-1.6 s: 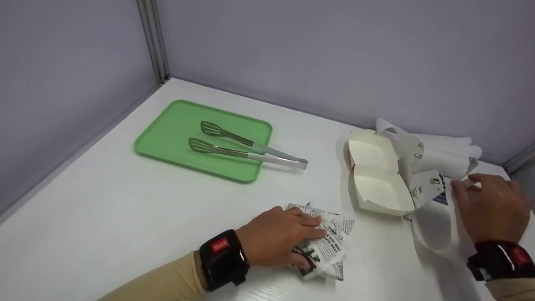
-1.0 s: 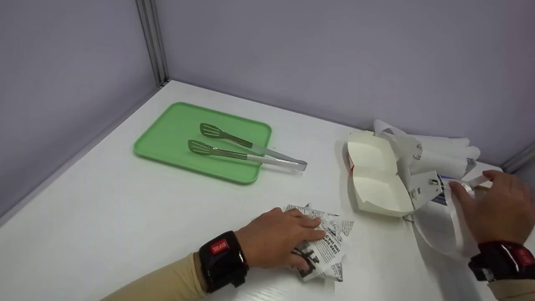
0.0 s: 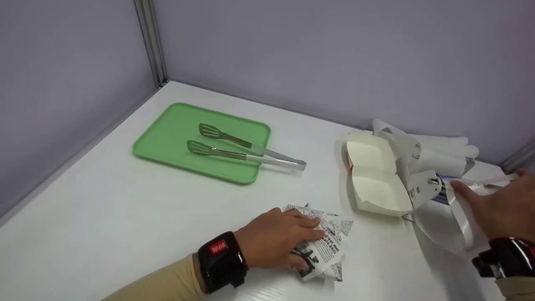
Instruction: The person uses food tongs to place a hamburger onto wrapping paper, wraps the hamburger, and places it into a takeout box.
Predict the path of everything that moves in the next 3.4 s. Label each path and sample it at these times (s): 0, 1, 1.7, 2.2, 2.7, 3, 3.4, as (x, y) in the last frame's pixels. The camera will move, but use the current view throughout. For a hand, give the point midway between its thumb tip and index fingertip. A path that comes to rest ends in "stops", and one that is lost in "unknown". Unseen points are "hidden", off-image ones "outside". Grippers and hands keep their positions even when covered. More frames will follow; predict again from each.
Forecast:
yellow label sticker: (497, 181) hidden hidden (497, 189) (509, 163) (489, 161) (449, 172)
sticker roll with white backing strip: (458, 217) (453, 217) (455, 219) (458, 220) (460, 217) (448, 211) (448, 211)
right hand: (491, 173) (464, 176) (478, 178) (495, 175) (502, 162) (489, 158) (456, 166)

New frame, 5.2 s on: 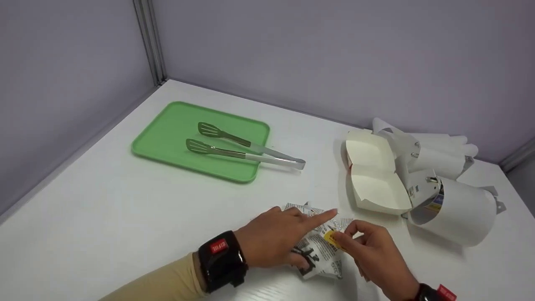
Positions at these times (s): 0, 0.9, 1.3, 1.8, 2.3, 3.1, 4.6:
left hand: (323, 237) (320, 248) (319, 247) (318, 247) (319, 247) (311, 242) (315, 249)
right hand: (336, 234) (330, 238) (332, 242) (339, 246) (340, 252) (341, 256) (334, 250)

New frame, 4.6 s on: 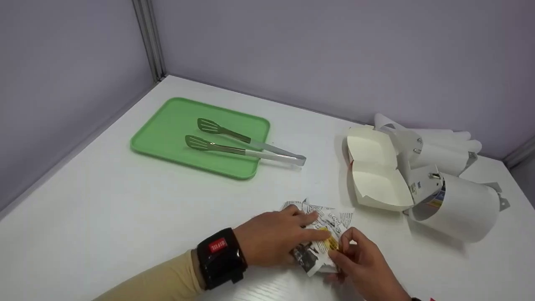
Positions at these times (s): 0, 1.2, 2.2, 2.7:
left hand: (315, 245) (300, 216) (310, 222) unknown
right hand: (334, 246) (326, 223) (319, 225) unknown

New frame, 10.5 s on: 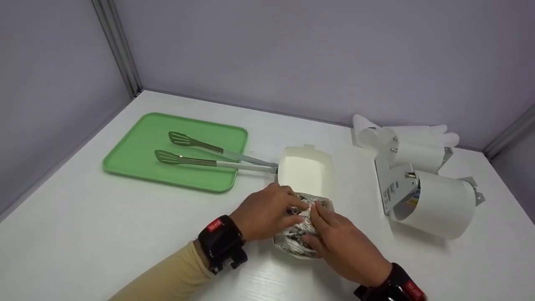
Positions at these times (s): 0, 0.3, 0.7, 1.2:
right hand: (307, 220) (311, 211) (329, 192) unknown

